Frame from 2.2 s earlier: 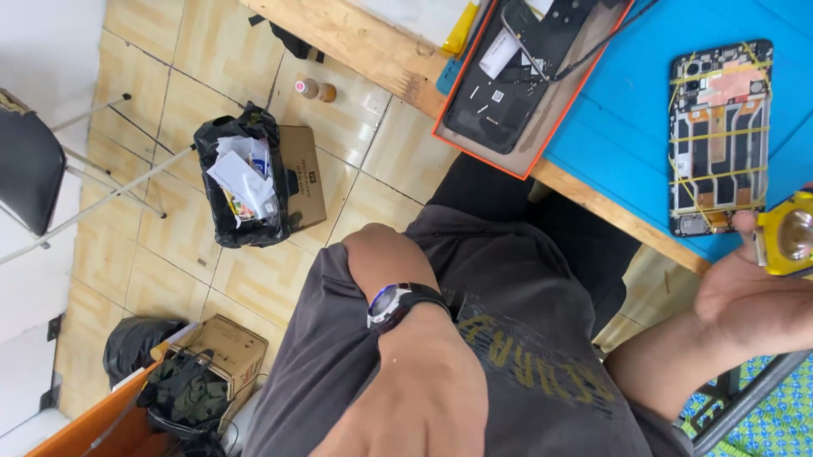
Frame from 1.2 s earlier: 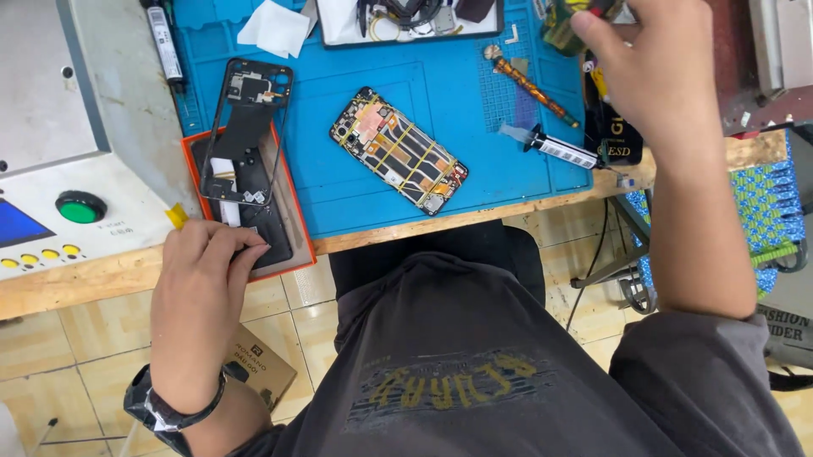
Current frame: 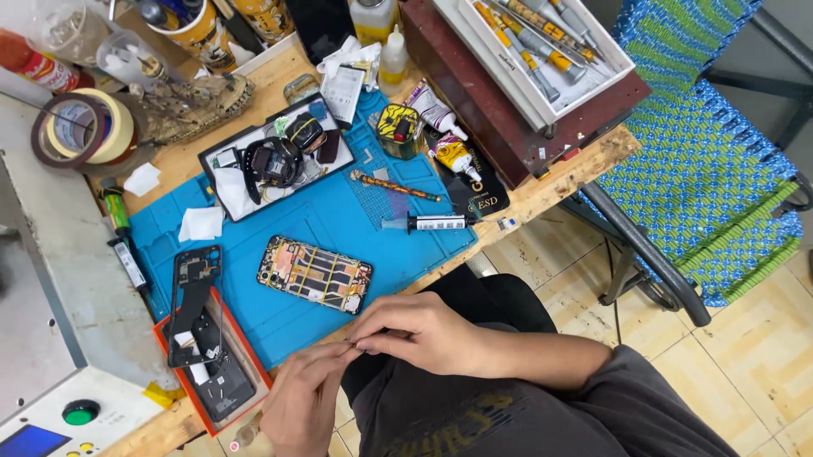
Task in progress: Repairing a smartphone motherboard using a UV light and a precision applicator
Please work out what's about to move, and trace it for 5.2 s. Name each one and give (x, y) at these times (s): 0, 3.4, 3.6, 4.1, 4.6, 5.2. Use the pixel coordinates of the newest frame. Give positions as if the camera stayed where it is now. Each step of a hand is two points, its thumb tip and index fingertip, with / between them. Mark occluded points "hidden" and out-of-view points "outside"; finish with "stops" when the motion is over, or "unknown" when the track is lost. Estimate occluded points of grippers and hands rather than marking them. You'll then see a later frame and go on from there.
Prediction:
tiny phone component: hidden (302, 416) (286, 430) (281, 417) stops
craft knife with yellow handle: hidden hidden (421, 341) (373, 387) (378, 387) (370, 388)
left hand: (352, 357)/(346, 358) (305, 416)/(290, 409) (288, 428)/(278, 425) (286, 417)/(272, 414) (282, 415)/(279, 409) (277, 417)/(274, 413)
right hand: (360, 348)/(349, 340) (579, 303)/(561, 253) (430, 338)/(411, 342) (359, 407)/(347, 382) (360, 409)/(350, 382) (349, 405)/(347, 383)

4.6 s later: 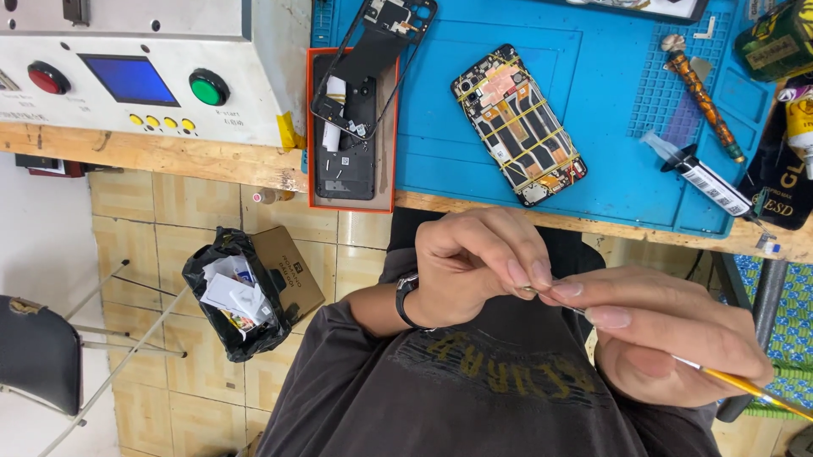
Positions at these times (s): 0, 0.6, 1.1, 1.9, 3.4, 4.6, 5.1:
craft knife with yellow handle: (680, 359) (679, 358) (677, 350) stops
right hand: (632, 362)/(599, 308) (639, 355)/(602, 308) (647, 348)/(598, 303) (658, 346)/(601, 298) (656, 343)/(600, 297) (649, 347)/(604, 301) (649, 348)/(596, 302)

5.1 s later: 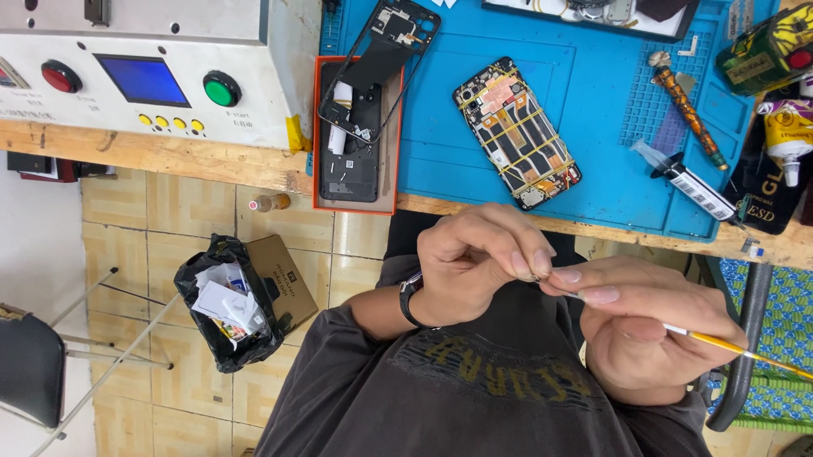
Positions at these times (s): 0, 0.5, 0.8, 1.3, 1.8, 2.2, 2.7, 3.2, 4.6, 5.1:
craft knife with yellow handle: (675, 329) (672, 344) (667, 341) (661, 339) (665, 332) (672, 322) (669, 332) stops
left hand: (527, 267)/(522, 269) (516, 286)/(520, 277) (514, 286)/(516, 272) (519, 284)/(515, 269) (522, 286)/(518, 271) (525, 281)/(522, 267) (527, 281)/(525, 267) (528, 283)/(527, 270) (526, 277)/(525, 265) (532, 281)/(529, 268)
right hand: (649, 329)/(598, 291) (638, 348)/(594, 302) (637, 340)/(586, 299) (617, 336)/(582, 293) (638, 335)/(588, 293) (650, 326)/(592, 285) (618, 333)/(593, 291) (612, 338)/(591, 296) (623, 329)/(592, 290) (612, 337)/(594, 295)

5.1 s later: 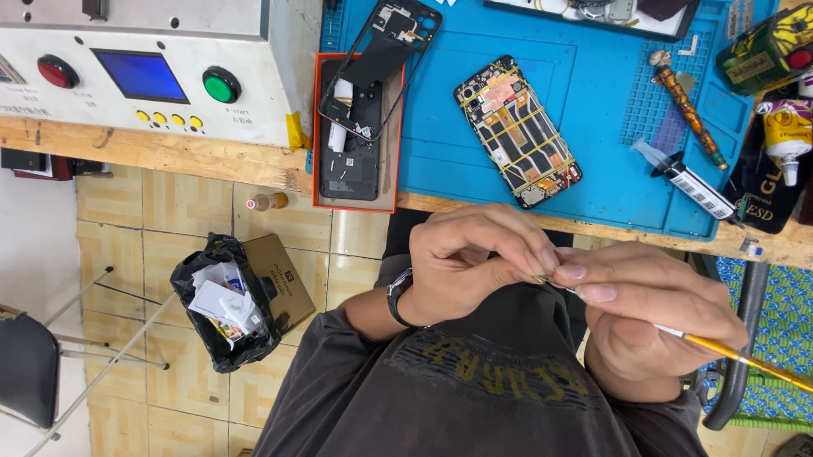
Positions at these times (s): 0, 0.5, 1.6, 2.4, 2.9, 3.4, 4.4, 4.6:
tiny phone component: (539, 278) (539, 278) (393, 321) hidden hidden hidden hidden hidden
craft knife with yellow handle: (672, 331) (711, 311) (463, 326) (507, 335) (546, 317) (566, 313) (624, 279) (688, 270)
left hand: (537, 278)/(534, 265) (531, 279)/(532, 270) (366, 285)/(376, 272) (436, 328)/(459, 312) (475, 302)/(486, 290) (495, 303)/(502, 288) (532, 250)/(525, 236) (527, 226)/(514, 212)
right hand: (617, 334)/(598, 293) (714, 323)/(651, 270) (406, 317)/(405, 307) (445, 335)/(430, 322) (498, 321)/(477, 300) (518, 318)/(491, 297) (551, 265)/(551, 241) (637, 259)/(597, 232)

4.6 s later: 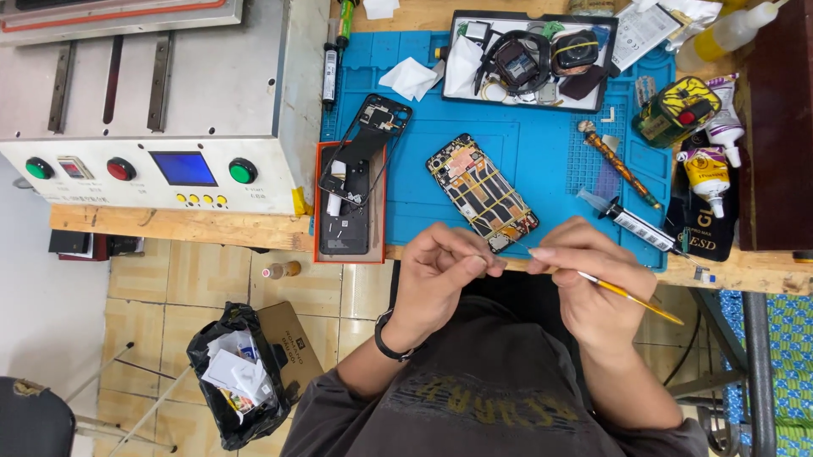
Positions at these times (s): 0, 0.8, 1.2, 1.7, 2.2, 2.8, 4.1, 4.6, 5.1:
tiny phone component: hidden (476, 306) (474, 303) (471, 304) (470, 306) (463, 307) (437, 306) (453, 304) (466, 302)
craft knife with yellow handle: (597, 281) (575, 336) (576, 340) (572, 343) (564, 340) (558, 334) (657, 288) hidden hidden
left hand: (485, 262)/(474, 251) (471, 302)/(466, 299) (471, 300)/(464, 299) (474, 301)/(466, 300) (468, 304)/(467, 298) (464, 304)/(461, 300) (435, 304)/(434, 301) (479, 320)/(492, 317) (469, 307)/(464, 282)
right hand: (555, 274)/(532, 259) (526, 342)/(520, 315) (533, 359)/(508, 315) (521, 351)/(509, 319) (510, 342)/(505, 319) (514, 341)/(505, 318) (639, 272)/(608, 270) unknown

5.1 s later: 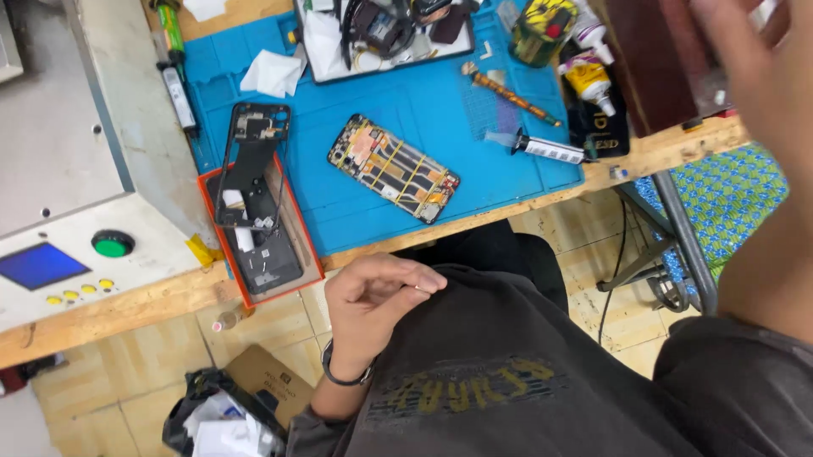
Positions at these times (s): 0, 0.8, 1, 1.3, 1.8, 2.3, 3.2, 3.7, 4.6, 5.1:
tiny phone component: (420, 289) (430, 297) (432, 300) (436, 303) (432, 306) (418, 294) (394, 273) (408, 295) (409, 300) (402, 305)
black UV glue syringe with white label: (550, 150) (550, 150) (550, 150) (550, 150) (550, 150) (550, 150) (608, 191) (512, 248) (537, 277) (530, 276)
left hand: (426, 292)/(411, 270) (430, 310)/(420, 304) (434, 308)/(419, 297) (434, 312)/(419, 294) (422, 311)/(418, 297) (425, 293)/(423, 281) (395, 274)/(389, 267) (411, 305)/(396, 284) (416, 307)/(400, 287) (409, 312)/(393, 292)
right hand: outside/(730, 13) (444, 305)/(433, 289) (444, 300)/(436, 283) (445, 308)/(439, 290) (441, 311)/(437, 290) (592, 165)/(582, 166) (611, 203)/(593, 176) (491, 274)/(513, 240) (578, 282)/(508, 263) (545, 287)/(506, 264)

